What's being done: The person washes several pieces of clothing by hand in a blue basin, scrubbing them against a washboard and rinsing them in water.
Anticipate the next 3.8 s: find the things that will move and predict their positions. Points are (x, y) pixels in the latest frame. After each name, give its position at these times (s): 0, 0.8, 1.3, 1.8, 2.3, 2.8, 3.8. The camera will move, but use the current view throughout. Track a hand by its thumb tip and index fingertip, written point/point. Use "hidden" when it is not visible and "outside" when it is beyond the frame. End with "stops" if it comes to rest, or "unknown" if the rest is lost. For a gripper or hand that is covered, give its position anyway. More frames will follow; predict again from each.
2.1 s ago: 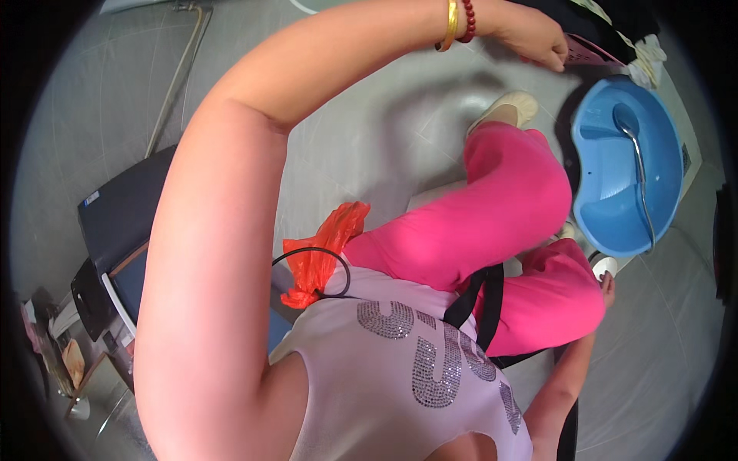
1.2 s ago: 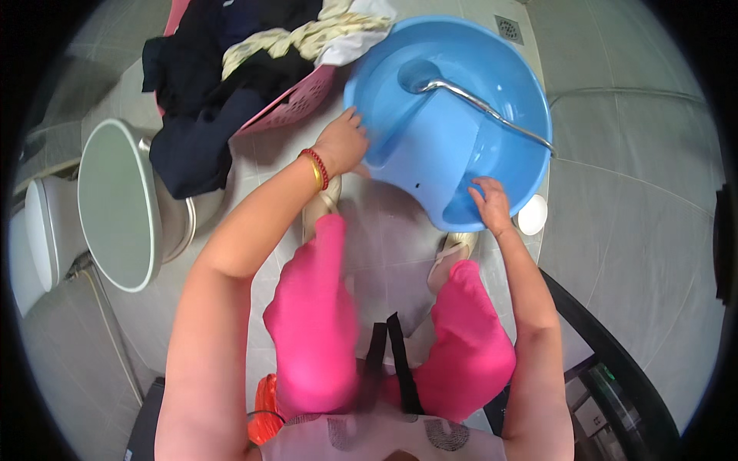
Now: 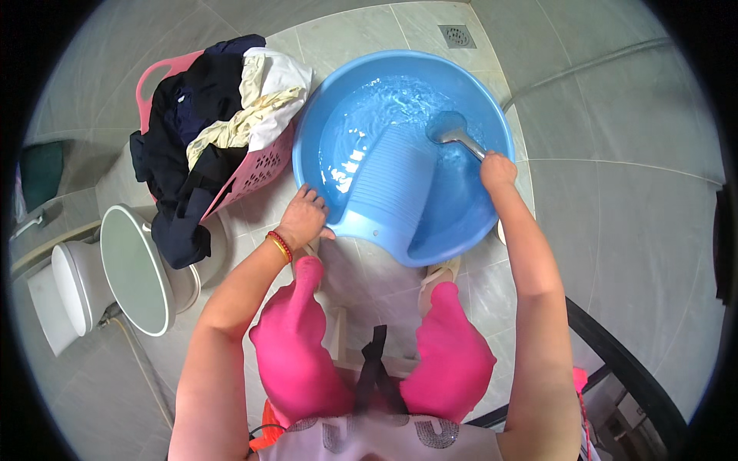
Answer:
chrome shower head with hose: (460, 135) (461, 190) (449, 196) (449, 199) (454, 193) (454, 172) (442, 187)
cream patterned garment: (236, 127) (236, 127) (236, 127) (236, 127) (236, 127) (236, 127) (209, 141)
left hand: (331, 238)/(319, 212) (332, 237)/(320, 212) (332, 237)/(319, 214) (347, 218)/(331, 206) (351, 215)/(335, 210) (352, 217)/(337, 210) (267, 116)/(263, 96)
right hand: (487, 157)/(489, 158) (493, 189)/(493, 191) (454, 188)/(450, 184) (441, 171)/(440, 171) (459, 165)/(459, 172) (451, 148)/(453, 152) (452, 207)/(457, 192)

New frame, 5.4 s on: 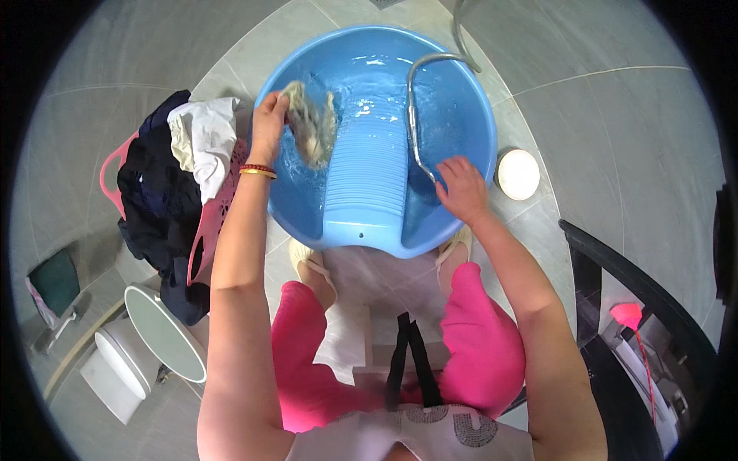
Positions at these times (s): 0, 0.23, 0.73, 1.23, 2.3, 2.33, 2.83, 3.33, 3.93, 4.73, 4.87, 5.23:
cream patterned garment: (311, 124) (325, 66) (322, 107) (417, 152) (423, 166) stops
small navy garment: (153, 187) (153, 187) (153, 187) (153, 187) (153, 187) (153, 187) (153, 187) (137, 191) (125, 173) (336, 85) (323, 89) (312, 144)
left hand: (279, 97)/(285, 98) (290, 54)/(296, 50) (323, 114)/(319, 117) (423, 219)/(434, 215) (316, 144)/(314, 108) (281, 138)/(272, 99) (166, 162)/(146, 150) (127, 165)/(132, 173) (52, 168)/(63, 151) (322, 121)/(336, 100) (314, 135)/(324, 114) (318, 195)/(319, 193)
right hand: (433, 184)/(433, 167) (438, 185)/(439, 169) (438, 184)/(438, 168) (458, 168)/(456, 147) (446, 171)/(450, 152) (445, 170)/(449, 152) (444, 172)/(449, 154) (439, 172)/(445, 156) (440, 175)/(446, 160) (444, 176)/(449, 164) (441, 178)/(446, 166) (448, 175)/(451, 165)

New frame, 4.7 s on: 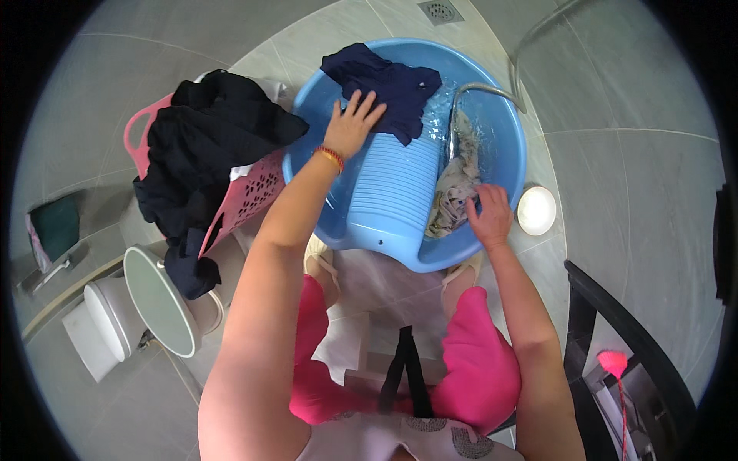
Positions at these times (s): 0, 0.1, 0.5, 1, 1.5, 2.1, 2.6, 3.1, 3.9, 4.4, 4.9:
small navy garment: (386, 90) (371, 91) (348, 142) (336, 129) (369, 115) (386, 159) (401, 169) (404, 171) (401, 172) (394, 169) (404, 174)
left hand: (365, 122)/(383, 104) (353, 133)/(366, 115) (344, 192)/(345, 190) (343, 164)/(348, 144) (358, 106)/(373, 97) (429, 193)/(419, 161) (422, 215)/(420, 181) (415, 225)/(412, 187) (412, 242)/(409, 207) (415, 242)/(412, 210) (417, 243)/(418, 212)
right hand: (471, 199)/(479, 189) (468, 200)/(475, 190) (475, 199)/(480, 190) (466, 199)/(472, 191) (472, 200)/(477, 192) (468, 199)/(473, 191) (468, 196)/(473, 188) (498, 187)/(500, 173) (528, 207)/(523, 203) (393, 185)/(394, 183) (402, 135)/(410, 124)

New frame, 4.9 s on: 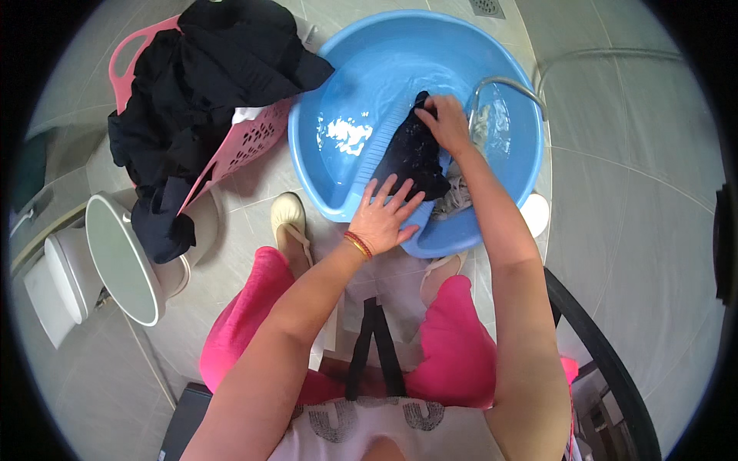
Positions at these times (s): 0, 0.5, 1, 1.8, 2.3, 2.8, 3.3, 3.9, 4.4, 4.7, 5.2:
small navy garment: (413, 152) (414, 157) (397, 160) (404, 163) (395, 164) (411, 162) (387, 83) (411, 80) (382, 89) (377, 91) (373, 92)
left hand: (414, 225)/(421, 194) (416, 225)/(423, 195) (398, 227)/(404, 198) (410, 225)/(419, 196) (395, 228)/(403, 199) (408, 224)/(416, 195) (360, 90)/(352, 78) (447, 98)/(433, 96) (358, 113)/(355, 97) (377, 77)/(381, 75) (345, 89)/(332, 76)
right hand: (416, 112)/(426, 103) (419, 119)/(430, 122) (377, 159)/(381, 158) (403, 131)/(408, 132) (377, 179)/(386, 178) (414, 138)/(421, 141) (398, 81)/(408, 72) (415, 65)/(403, 61) (403, 77)/(409, 60) (381, 58)/(383, 55) (405, 63)/(404, 65)

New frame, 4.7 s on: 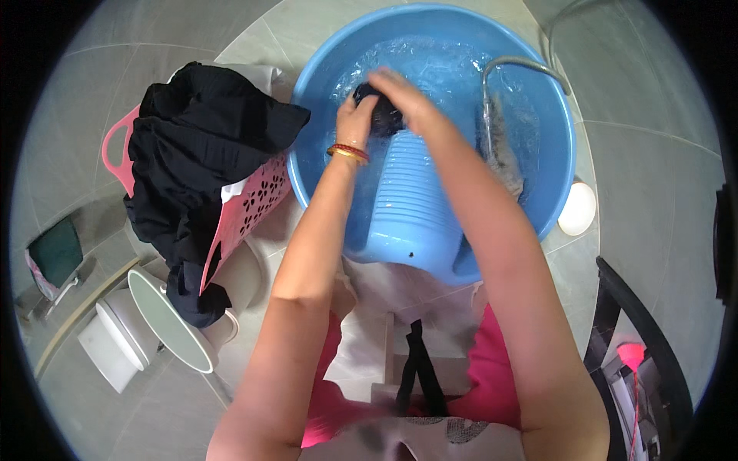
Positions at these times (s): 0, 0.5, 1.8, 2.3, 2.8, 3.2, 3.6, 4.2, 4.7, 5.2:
small navy garment: (378, 109) (376, 110) (368, 117) (416, 103) (390, 118) (398, 144) (396, 152) (432, 155) (424, 308) outside
left hand: (373, 96)/(377, 90) (347, 114)/(330, 103) (352, 140)/(347, 135) (406, 96)/(400, 82) (358, 163)/(354, 159) (378, 205)/(374, 201) (377, 189)/(365, 169) (462, 164)/(466, 133) (447, 114)/(429, 122) (485, 175)/(483, 141)
right hand: (370, 73)/(374, 67) (399, 70)/(401, 71) (372, 85)/(384, 78) (413, 83)/(396, 82) (386, 133)/(387, 121) (393, 163)/(391, 149) (405, 149)/(406, 123) (441, 92)/(422, 105) (476, 113)/(455, 116) (498, 175)/(456, 161)

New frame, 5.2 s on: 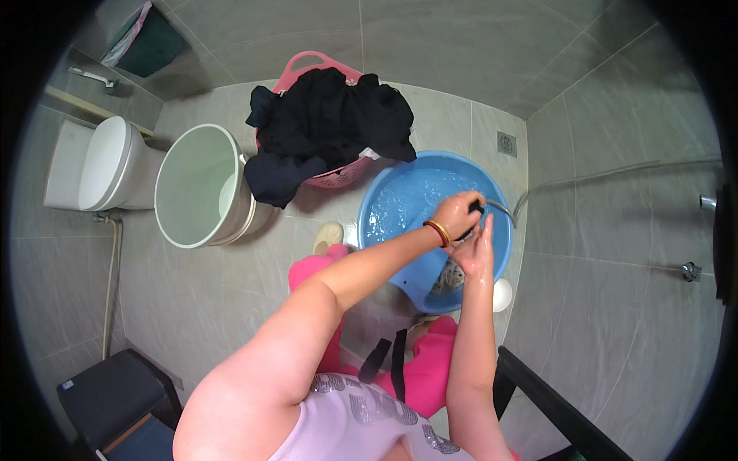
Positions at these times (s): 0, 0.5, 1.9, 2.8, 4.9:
small navy garment: (473, 214) (485, 234) (209, 204) (209, 204) hidden
black garment: (361, 115) (361, 115) (361, 115) (411, 35) (487, 180)
left hand: (478, 212)/(482, 202) (505, 252)/(495, 238) (254, 165)/(244, 149) outside (664, 201)/(658, 175)
right hand: (482, 215)/(464, 210) (490, 213)/(477, 206) (464, 211)/(455, 213) (461, 202)/(470, 193) (521, 221)/(513, 193)

